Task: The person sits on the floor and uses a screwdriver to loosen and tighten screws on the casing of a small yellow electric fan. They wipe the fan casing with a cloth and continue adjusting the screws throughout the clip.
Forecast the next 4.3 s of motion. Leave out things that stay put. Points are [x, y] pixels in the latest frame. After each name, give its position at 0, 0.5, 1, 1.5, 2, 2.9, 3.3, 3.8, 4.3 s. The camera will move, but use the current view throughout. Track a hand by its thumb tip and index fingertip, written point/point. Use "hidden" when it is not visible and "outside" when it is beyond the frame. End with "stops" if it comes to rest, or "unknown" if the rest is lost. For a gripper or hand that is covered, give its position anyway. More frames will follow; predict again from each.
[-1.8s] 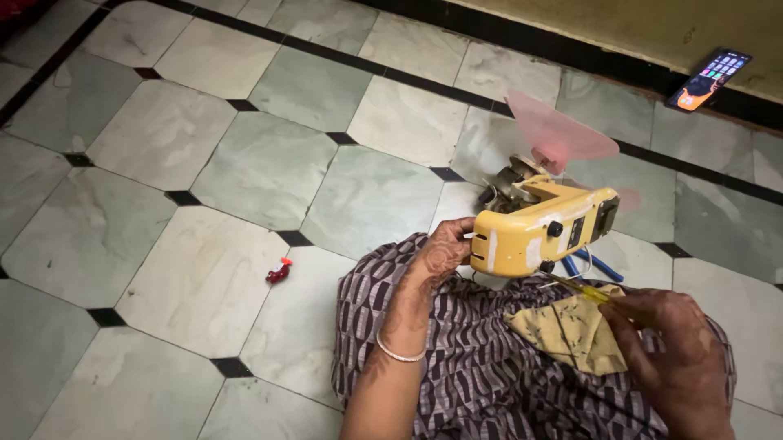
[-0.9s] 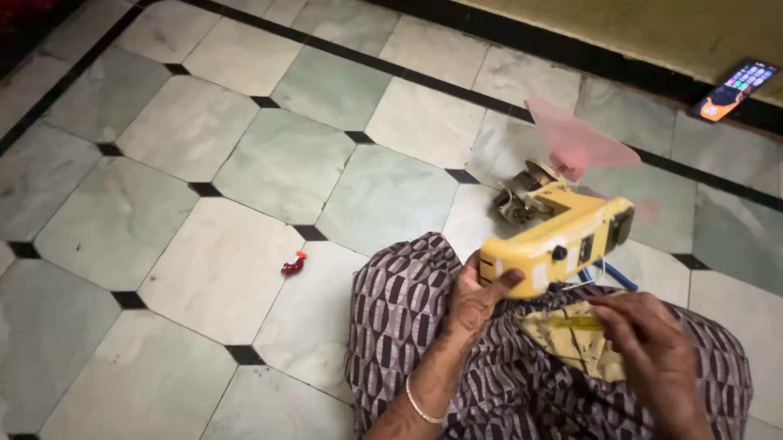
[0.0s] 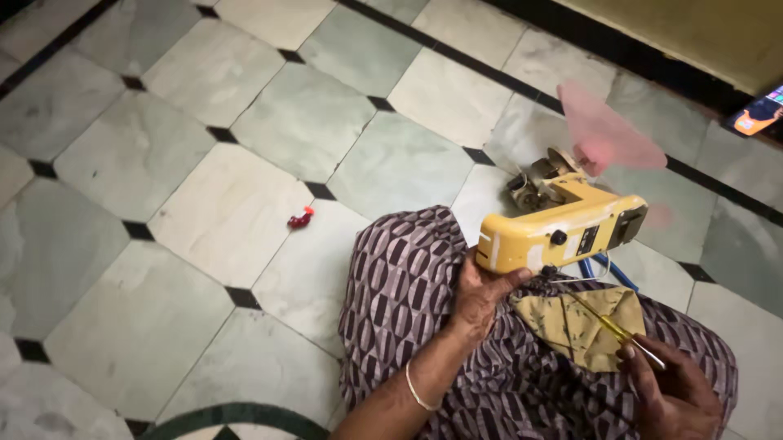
yellow-handled screwdriver: [611, 325] [596, 322] [596, 324] [588, 324] [589, 328] [573, 325] [571, 324] [565, 327] [563, 326]
left hand: [526, 277]/[494, 241] [530, 282]/[515, 252] [532, 287]/[519, 256] [531, 285]/[518, 256] [535, 287]/[508, 248] [517, 280]/[503, 256] [521, 282]/[509, 257] [508, 272]/[509, 256] [507, 273]/[507, 256]
right hand: [632, 352]/[640, 342] [609, 353]/[625, 334] [619, 350]/[630, 335] [613, 352]/[616, 339] [605, 355]/[620, 341] [592, 353]/[594, 345] [601, 348]/[594, 325] [565, 349]/[574, 336] [570, 343]/[583, 328]

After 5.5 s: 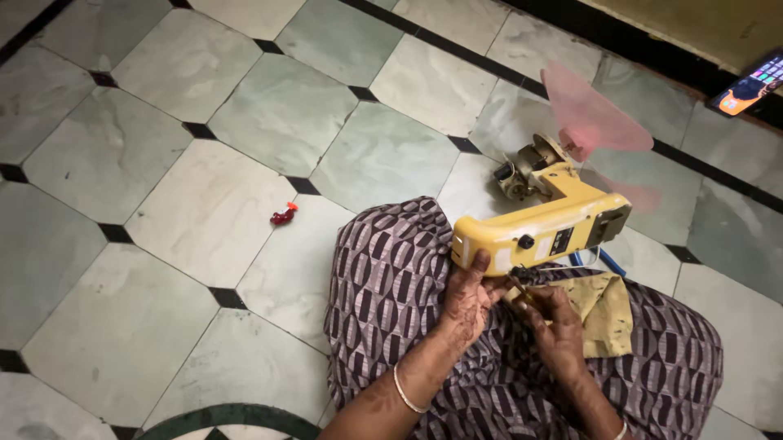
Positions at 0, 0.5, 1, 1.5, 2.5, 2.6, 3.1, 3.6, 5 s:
yellow electric fan with pink blades: [558, 211] [560, 214] [562, 219] [557, 221] [563, 228] [563, 228] [561, 224] [552, 215] [566, 218]
yellow-handled screwdriver: [531, 302] [551, 315] [543, 322] [529, 283] [537, 318] [538, 320] [523, 298] [525, 300] hidden
left hand: [482, 260]/[494, 249] [485, 260]/[492, 246] [491, 265]/[498, 250] [487, 268]/[492, 254] [490, 261]/[492, 247] [490, 261]/[491, 246] [491, 262]/[493, 250] [479, 253]/[484, 244] [452, 253]/[491, 251]
right hand: [532, 307]/[532, 291] [547, 325]/[557, 309] [539, 334]/[551, 321] [547, 295]/[556, 292] [535, 333]/[538, 314] [534, 333]/[538, 314] [527, 312]/[528, 298] [533, 292]/[531, 282] [540, 283]/[547, 269]

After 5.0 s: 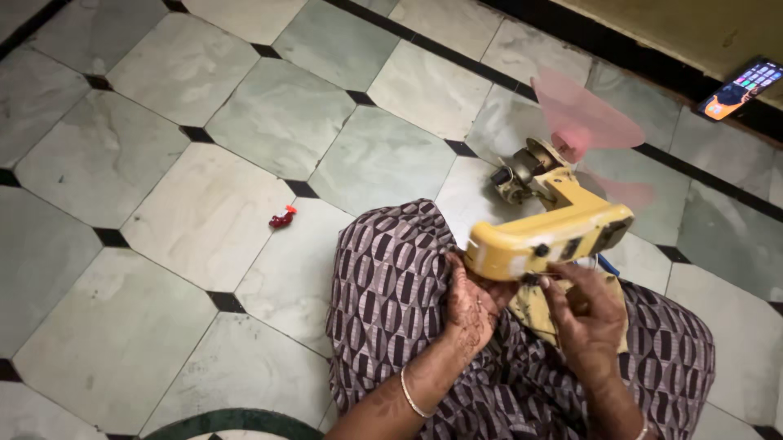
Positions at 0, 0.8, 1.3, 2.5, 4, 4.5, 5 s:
yellow electric fan with pink blades: [564, 220] [631, 243] [638, 236] [641, 230] [563, 201] [536, 216] [532, 237]
left hand: [454, 254]/[490, 253] [595, 337]/[584, 322] [629, 345]/[657, 295] [611, 302]/[652, 281] [573, 268]/[570, 240] [489, 304]/[516, 283] [536, 355]/[513, 307]
right hand: [540, 283]/[547, 269] [635, 331]/[679, 323] [647, 334]/[704, 322] [612, 324]/[685, 289] [603, 308]/[625, 269] [569, 310]/[546, 286] [557, 349]/[565, 300]

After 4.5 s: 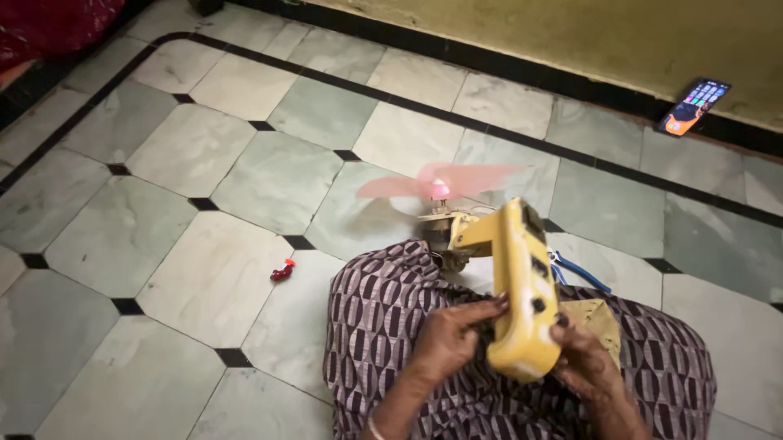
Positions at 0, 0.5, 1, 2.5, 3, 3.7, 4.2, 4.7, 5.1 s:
yellow electric fan with pink blades: [510, 240] [516, 258] [525, 275] [506, 253] [518, 257] [516, 256] [525, 251] [519, 258] [516, 256]
yellow-handled screwdriver: hidden hidden [568, 346] [512, 345] [511, 346] [518, 331] [517, 355] [550, 342] [526, 329]
left hand: [477, 328]/[499, 304] [526, 372]/[502, 329] [486, 344]/[483, 333] [460, 358]/[459, 350] [473, 348]/[469, 323] [470, 364]/[438, 286] [482, 364]/[444, 286] [486, 358]/[448, 293] [479, 343]/[434, 290]
right hand: [554, 326]/[533, 304] [554, 367]/[557, 317] [542, 388]/[551, 329] [519, 344]/[504, 305] [522, 348]/[502, 297] [506, 350]/[506, 305] [489, 347]/[493, 339] [523, 338]/[517, 335] [514, 331]/[511, 323]

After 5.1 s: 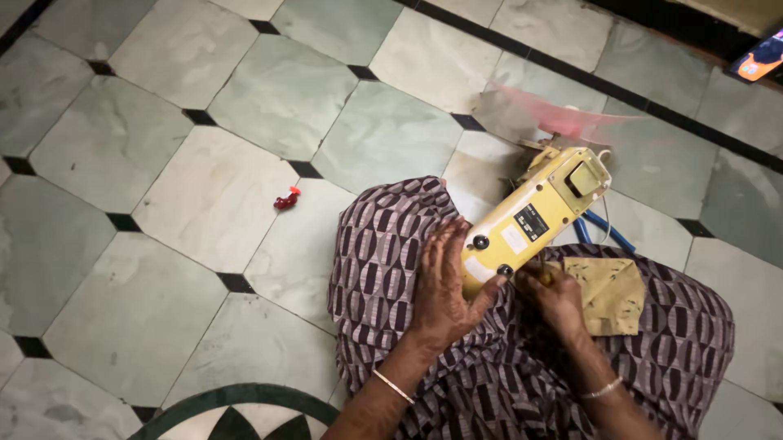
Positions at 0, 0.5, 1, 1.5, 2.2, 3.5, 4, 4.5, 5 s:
yellow-handled screwdriver: [546, 274] hidden hidden hidden hidden hidden [687, 207] [669, 210] hidden
pale yellow patterned cloth: [606, 293] [606, 293] [606, 293] [606, 293] [606, 293] [585, 294] [599, 300] [528, 355] [453, 220]
left hand: [503, 281]/[460, 224] [494, 275]/[458, 227] [455, 266]/[444, 230] [451, 265]/[439, 229] [450, 264]/[437, 228] [541, 302]/[554, 261] [576, 318]/[569, 286] [509, 347]/[514, 325] [485, 226]/[457, 210]
right hand: [533, 274]/[530, 266] [515, 243]/[516, 225] [508, 238]/[509, 218] [504, 241]/[506, 215] [521, 219]/[528, 208] [601, 222]/[606, 220] [655, 208]/[653, 196] [636, 200]/[635, 197] [553, 197]/[552, 196]

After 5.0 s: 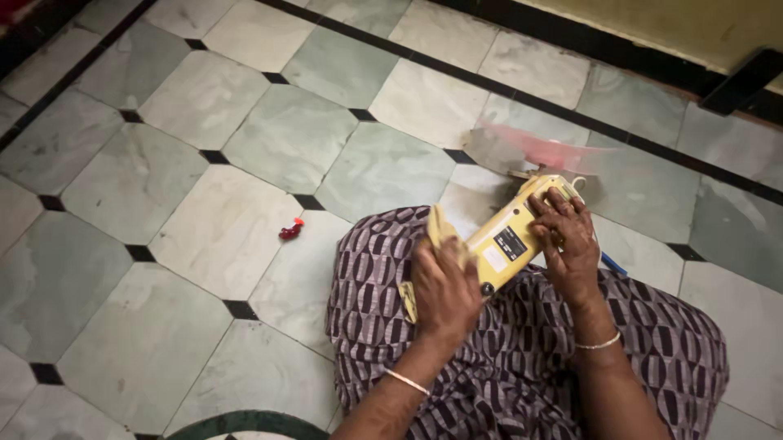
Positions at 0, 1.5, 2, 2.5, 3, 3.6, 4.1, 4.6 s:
yellow electric fan with pink blades: [524, 220] [518, 235] [510, 244] [506, 252] [496, 211] [494, 175] [502, 240] [502, 240]
yellow-handled screwdriver: hidden [585, 239] [574, 236] [564, 242] [591, 237] [590, 250] [604, 249] [615, 247]
pale yellow patterned cloth: [437, 244] [480, 297] [499, 268] [493, 294] [509, 238] [502, 211] [505, 275] [474, 225]
left hand: [471, 252]/[446, 238] [479, 256]/[487, 240] [481, 221]/[487, 219] [475, 270]/[486, 277] [527, 270]/[533, 253] [532, 233]/[542, 206] [548, 318]/[548, 307] [528, 252]/[528, 245]
right hand: [533, 225]/[533, 224] [568, 227]/[554, 232] [553, 234]/[541, 234] [559, 227]/[546, 232] [580, 238]/[559, 235] [597, 229]/[582, 233] [610, 227]/[595, 232] [622, 226]/[606, 230]

